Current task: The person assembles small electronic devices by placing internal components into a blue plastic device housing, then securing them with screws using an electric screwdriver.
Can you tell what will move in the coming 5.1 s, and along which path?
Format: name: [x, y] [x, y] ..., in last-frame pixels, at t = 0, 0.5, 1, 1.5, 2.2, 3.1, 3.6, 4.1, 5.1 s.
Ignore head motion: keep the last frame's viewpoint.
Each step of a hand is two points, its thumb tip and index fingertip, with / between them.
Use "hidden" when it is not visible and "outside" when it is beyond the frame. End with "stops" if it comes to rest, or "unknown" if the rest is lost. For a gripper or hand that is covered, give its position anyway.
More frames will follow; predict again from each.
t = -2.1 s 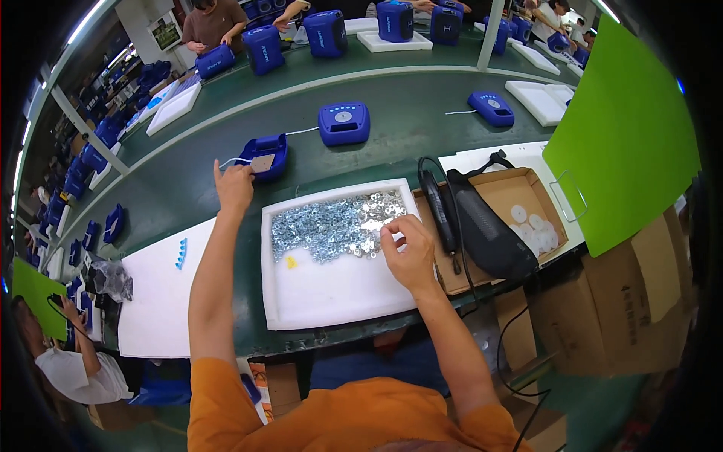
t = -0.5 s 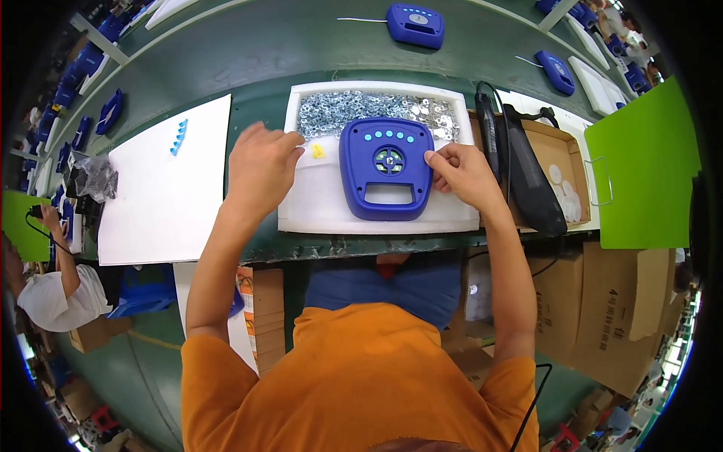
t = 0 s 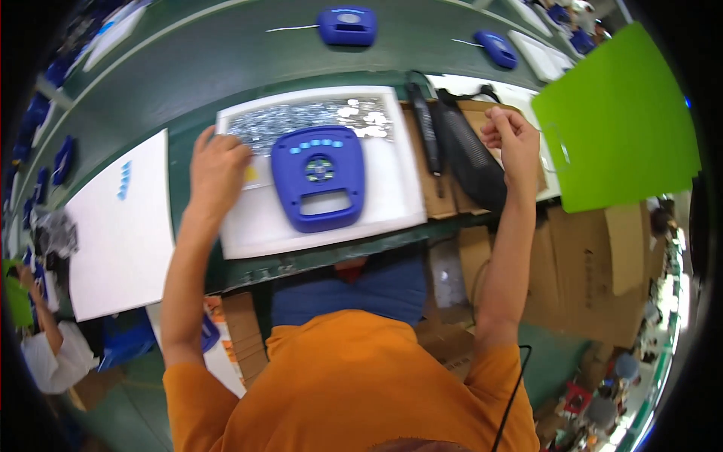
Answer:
translucent round plastic disc: hidden [508, 150] [493, 123] [322, 168] stops
small metal washer: hidden hidden hidden hidden hidden [381, 127] [324, 171] stops
small metal nut: hidden hidden [282, 125] [278, 129] [284, 128] [285, 129] [305, 144] [323, 164] [321, 169]
left hand: [246, 156]/[248, 157] [260, 127]/[260, 127] [278, 116]/[282, 114] [277, 116]/[280, 116] [276, 116]/[279, 117] [283, 124]/[286, 123] [307, 149]/[305, 144] [320, 173]/[323, 165] [300, 176]/[313, 173]
right hand: [493, 109]/[484, 118] [503, 153]/[512, 146] [502, 120]/[505, 118] [332, 157]/[337, 153] [382, 138]/[383, 133] [380, 125]/[387, 123] [327, 172]/[333, 168] [359, 174]/[361, 167] [333, 200]/[339, 174]

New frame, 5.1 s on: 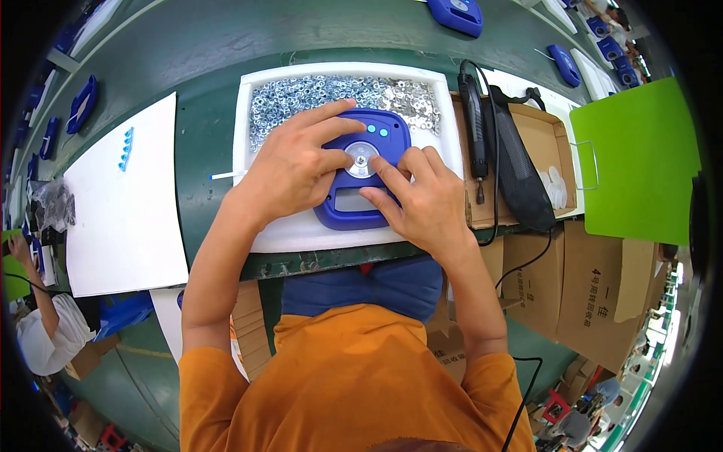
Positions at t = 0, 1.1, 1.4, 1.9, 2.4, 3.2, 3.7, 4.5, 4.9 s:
black electric screwdriver: [474, 130] [474, 130] [474, 130] [474, 130] [482, 111] [466, 125] [397, 107] [401, 104] [496, 108]
right hand: [367, 194]/[377, 165] [359, 204]/[369, 174] [361, 201]/[369, 174] [408, 161]/[417, 142] [474, 114]/[495, 111] [437, 87]/[451, 76] [345, 105]/[368, 89] [335, 94]/[360, 101] [467, 63]/[466, 61]

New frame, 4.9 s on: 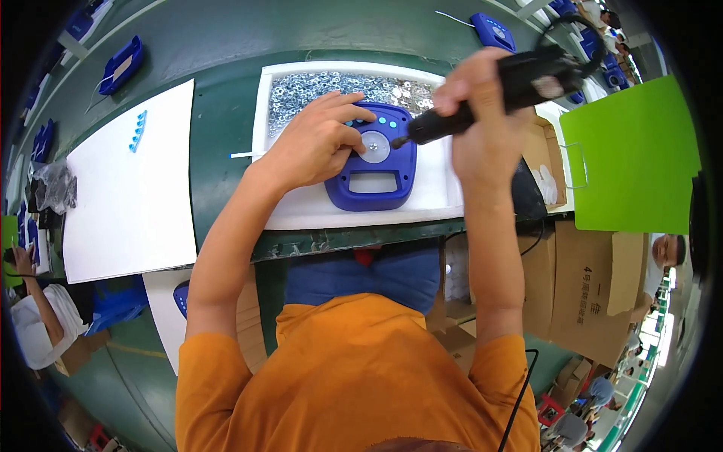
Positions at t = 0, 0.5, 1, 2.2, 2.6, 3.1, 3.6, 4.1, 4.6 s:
blue plastic device housing: [372, 156] [372, 156] [372, 156] [417, 70] outside outside stops
blue plastic device housing: [120, 64] [120, 64] [120, 64] [120, 64] [120, 64] [120, 64] [159, 37] [401, 34] [379, 133]
black electric screwdriver: [491, 97] [480, 122] stops
translucent round plastic disc: [373, 147] [373, 147] [373, 147] [423, 54] outside outside stops
small metal nut: [373, 147] [373, 147] [373, 147] [427, 55] outside outside stops
left hand: [341, 144]/[359, 149] [341, 144]/[357, 151] [335, 143]/[353, 149] [322, 140]/[327, 114] [319, 28]/[319, 10] [186, 54]/[173, 35] [154, 59]/[151, 56] [281, 30]/[291, 41] [318, 74]/[334, 93]
right hand: [469, 62]/[467, 62] [464, 101]/[481, 108] [429, 95]/[429, 95] [424, 102]/[427, 104] [408, 112]/[411, 113] [403, 117]/[406, 117] [390, 121]/[394, 123] [426, 102]/[440, 87] [426, 146]/[437, 112]

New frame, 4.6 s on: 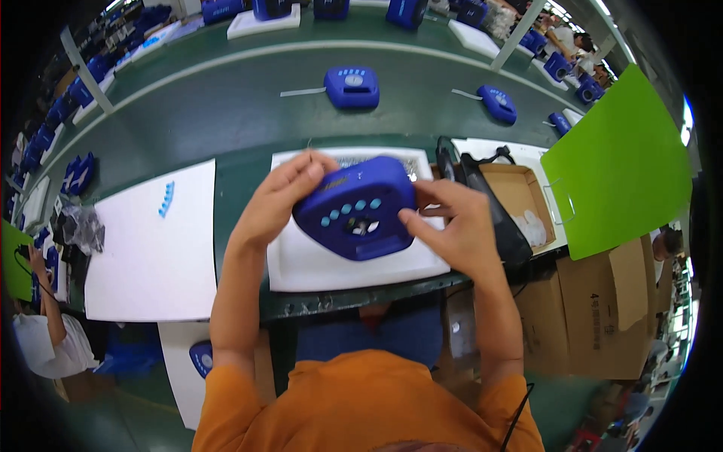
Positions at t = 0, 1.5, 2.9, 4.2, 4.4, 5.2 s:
blue plastic device housing: [357, 209] [372, 226] stops
translucent round plastic disc: hidden [532, 217] [373, 220] stops
small metal washer: hidden hidden hidden hidden [412, 193] [372, 223]
left hand: [315, 164]/[330, 177] [309, 199]/[309, 197] [355, 203]/[357, 199] [356, 210]/[358, 206] [355, 210]/[357, 206] [361, 212]/[362, 209]
right hand: [406, 214]/[413, 183] [529, 202]/[535, 201] [425, 185]/[425, 181] [417, 194]/[418, 191] [417, 193]/[419, 191] [376, 225]/[380, 221]

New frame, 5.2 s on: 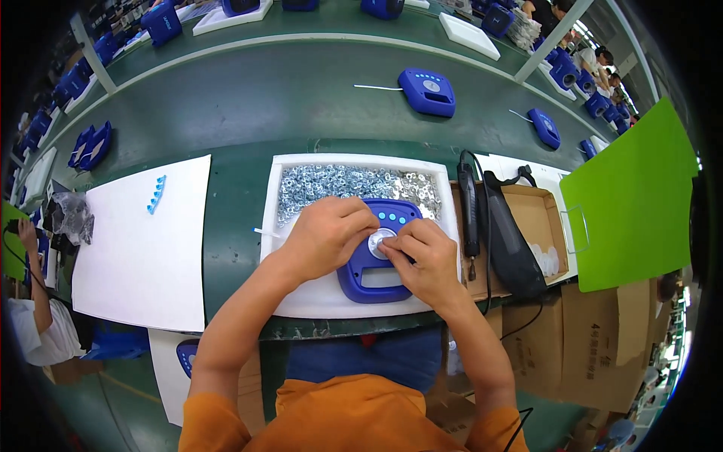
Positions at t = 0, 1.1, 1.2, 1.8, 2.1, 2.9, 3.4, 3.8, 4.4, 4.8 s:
small metal nut: [376, 227] [376, 226] [375, 226] [380, 234] [384, 241] [381, 242] [380, 243] stops
left hand: [369, 231]/[372, 228] [367, 234]/[371, 228] [367, 234]/[371, 228] [371, 239]/[375, 234] [373, 245]/[379, 240] [351, 245]/[366, 241] [351, 238]/[370, 238] [351, 236]/[372, 237] stops
right hand: [385, 247]/[391, 243] [393, 241]/[397, 235] [393, 240]/[396, 234] [390, 251]/[390, 244] [410, 247]/[411, 240] [398, 266]/[397, 248] [384, 285]/[390, 264] [382, 287]/[400, 274] [371, 298]/[394, 292] [371, 295]/[397, 294]

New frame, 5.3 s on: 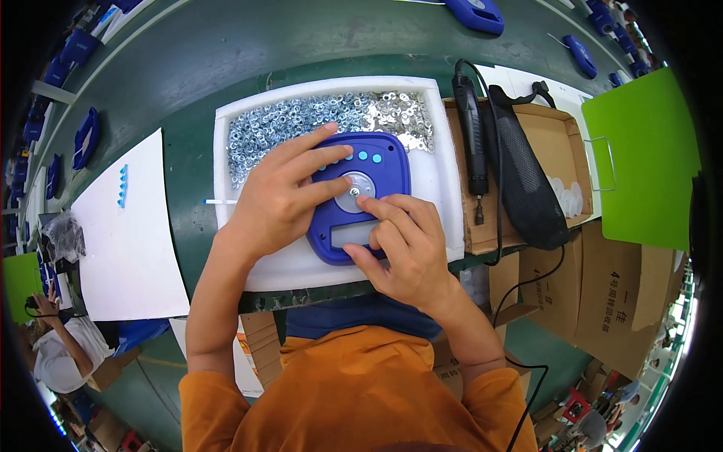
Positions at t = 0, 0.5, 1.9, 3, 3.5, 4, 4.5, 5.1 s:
blue plastic device housing: [359, 198] [359, 198] [359, 198] [359, 198] [359, 198] [359, 198] [355, 193] [319, 19]
black electric screwdriver: [471, 138] [471, 138] [506, 179] [377, 153] [507, 106] [477, 143] stops
translucent round plastic disc: [355, 192] [355, 192] [355, 192] [355, 192] [355, 192] [355, 192] [359, 188] [315, 8]
small metal nut: [354, 192] [356, 190] [357, 186] [357, 186] [357, 186] [357, 186] [359, 185] [315, 8]
left hand: [315, 184]/[347, 183] [315, 192]/[339, 191] [327, 180]/[347, 180] [328, 189]/[353, 188] [326, 185]/[349, 185] [322, 183]/[341, 184] [340, 257]/[332, 241] [306, 67]/[300, 46]
right hand: [353, 247]/[381, 248] [355, 239]/[379, 240] [513, 129]/[503, 95] [308, 146]/[340, 129] [493, 79]/[500, 81] [436, 96]/[452, 90] [412, 117]/[414, 112] [403, 122]/[405, 121]

